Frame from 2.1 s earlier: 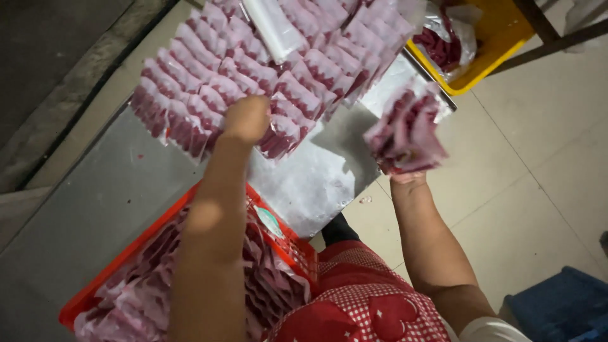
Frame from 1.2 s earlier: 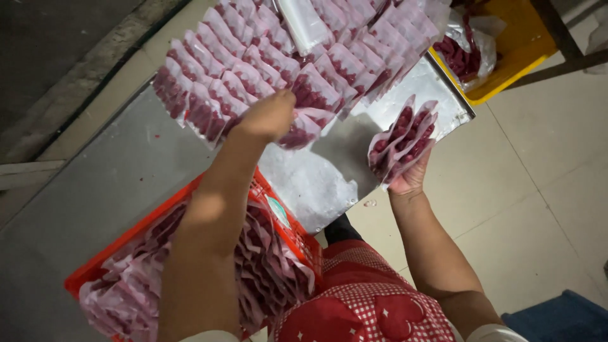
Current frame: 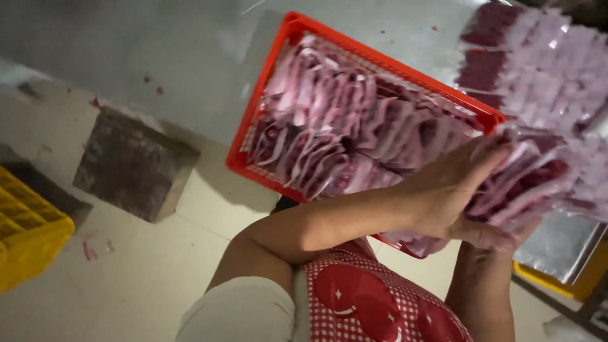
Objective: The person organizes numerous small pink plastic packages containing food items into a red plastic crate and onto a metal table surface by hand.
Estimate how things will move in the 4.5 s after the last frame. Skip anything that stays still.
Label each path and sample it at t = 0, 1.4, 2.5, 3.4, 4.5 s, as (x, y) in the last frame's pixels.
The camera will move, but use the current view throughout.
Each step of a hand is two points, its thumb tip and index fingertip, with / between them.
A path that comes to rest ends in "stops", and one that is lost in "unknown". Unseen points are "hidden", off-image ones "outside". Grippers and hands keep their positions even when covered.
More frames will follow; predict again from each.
bunch of pink sausage packets: (524, 185) (254, 148) (280, 157) hidden hidden
small bunch of pink sausage packets: (503, 173) (253, 147) (272, 153) hidden hidden
bunch of pink sausage packets: (528, 154) (528, 154) (528, 154) (525, 153) (515, 159)
left hand: (500, 247)/(516, 141) (273, 159)/(240, 125) (249, 154)/(247, 149) (526, 166)/(531, 156) (518, 175)/(541, 135)
right hand: (463, 182)/(470, 172) (257, 140)/(245, 133) (299, 148)/(293, 146) (542, 196)/(551, 198) (578, 183)/(543, 162)

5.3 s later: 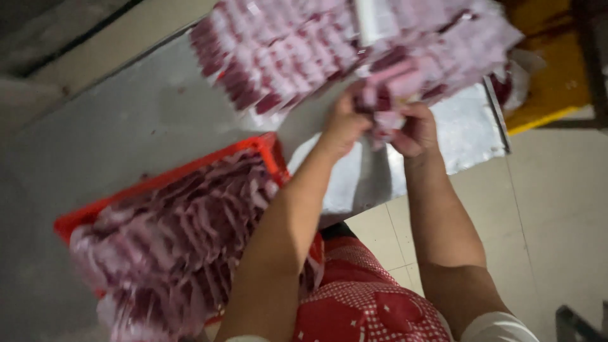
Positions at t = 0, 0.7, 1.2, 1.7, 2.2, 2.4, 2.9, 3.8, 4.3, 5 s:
bunch of pink sausage packets: (385, 100) (303, 125) (200, 192) (217, 195) (218, 186) (218, 185) hidden hidden hidden hidden
bunch of pink sausage packets: (413, 74) (413, 74) (413, 74) (413, 74) (413, 74) (413, 74) (413, 74) (424, 70) (440, 68) (86, 229)
left hand: (377, 124)/(376, 85) (317, 148)/(285, 88) (217, 196)/(210, 159) (230, 199)/(227, 164) (224, 185)/(224, 172) (219, 177)/(219, 166) (341, 151)/(345, 121) (420, 94)/(409, 93) (458, 114)/(440, 97) (110, 235)/(70, 244)
right hand: (400, 113)/(393, 95) (336, 143)/(330, 87) (223, 207)/(208, 158) (244, 208)/(225, 160) (241, 189)/(239, 172) (234, 197)/(228, 172) (485, 93)/(495, 87) (443, 84)/(446, 91) (462, 99)/(464, 99) (71, 263)/(82, 247)

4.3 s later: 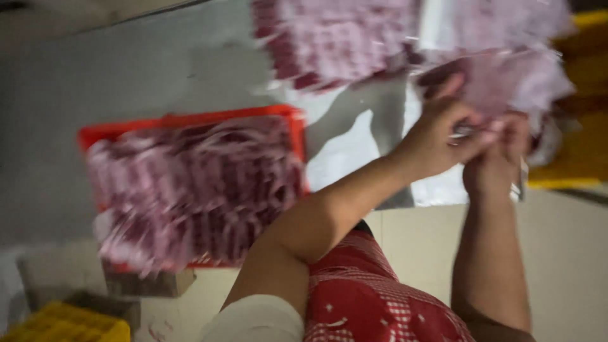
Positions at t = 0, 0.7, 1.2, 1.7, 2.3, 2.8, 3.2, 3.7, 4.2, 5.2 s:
bunch of pink sausage packets: (480, 90) (106, 145) (160, 136) (157, 150) (175, 144) hidden hidden hidden hidden hidden
bunch of pink sausage packets: (537, 78) (537, 78) (537, 78) (537, 78) (537, 78) (537, 78) (537, 78) (492, 91) (448, 101) (416, 127)
left hand: (485, 137)/(472, 117) (131, 155)/(95, 151) (157, 150)/(147, 141) (162, 167)/(149, 152) (171, 145)/(170, 134) (165, 146)/(164, 139) (130, 144)/(126, 169) (166, 152)/(158, 149) (300, 152)/(298, 133) (408, 161)/(403, 135)
right hand: (492, 125)/(494, 126) (96, 165)/(108, 154) (157, 136)/(157, 121) (126, 146)/(132, 135) (175, 162)/(163, 133) (159, 156)/(153, 129) (475, 112)/(507, 105) (500, 90)/(553, 85) (464, 104)/(479, 110) (469, 104)/(461, 111)

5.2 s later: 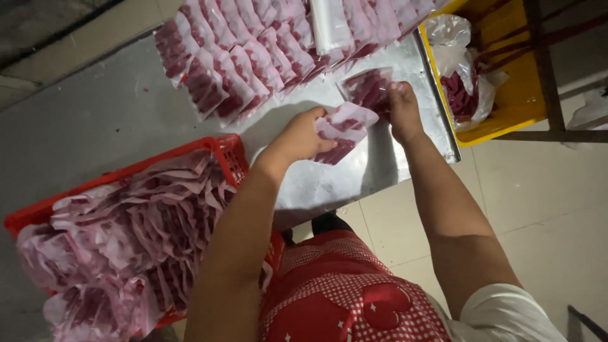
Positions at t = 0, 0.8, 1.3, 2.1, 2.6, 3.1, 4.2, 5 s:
bunch of pink sausage packets: (351, 116) (319, 136) (271, 256) (190, 287) (178, 293) (189, 300) (66, 205) (109, 200)
left hand: (341, 152)/(332, 128) (330, 169)/(310, 130) (261, 316)/(248, 270) outside/(126, 320) outside outside/(127, 312) (36, 244)/outside (81, 228)/(63, 201)
right hand: (392, 83)/(388, 91) (377, 103)/(336, 107) (286, 279)/(257, 257) (170, 314)/(165, 305) (187, 292)/(178, 288) outside/(160, 294) (27, 260)/outside (78, 230)/(63, 204)

